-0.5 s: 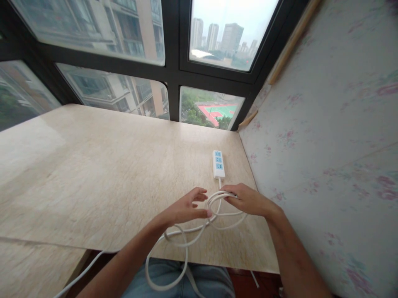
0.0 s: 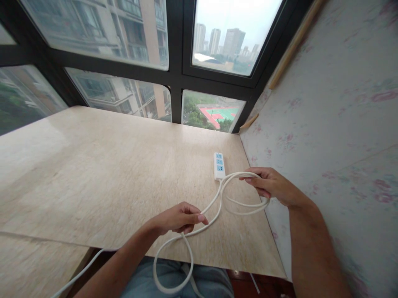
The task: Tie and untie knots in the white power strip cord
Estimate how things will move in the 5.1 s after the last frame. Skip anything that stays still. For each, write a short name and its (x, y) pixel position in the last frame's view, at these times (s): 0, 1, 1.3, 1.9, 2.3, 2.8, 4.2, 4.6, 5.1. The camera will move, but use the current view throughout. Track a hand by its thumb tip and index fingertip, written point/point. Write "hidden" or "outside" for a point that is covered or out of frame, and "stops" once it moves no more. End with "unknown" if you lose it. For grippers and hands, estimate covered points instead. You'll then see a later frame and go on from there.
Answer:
white power strip cord: (220, 199) (222, 189) (225, 192) (222, 199) (217, 202) (216, 204) (217, 203) (221, 194) (227, 178)
left hand: (205, 215)/(207, 226) (180, 165)/(185, 169) (187, 176)/(191, 179) (210, 177)/(209, 188) (200, 167)/(204, 177) (203, 173)/(210, 182) (207, 174)/(206, 184) (201, 175)/(207, 177) (200, 174)/(201, 180)
right hand: (244, 182)/(241, 182) (249, 176)/(246, 177) (254, 181)/(250, 180) (245, 186)/(240, 187) (238, 185)/(233, 186) (236, 190)/(231, 190) (240, 187)/(235, 188) (253, 179)/(248, 178) (262, 166)/(261, 165)

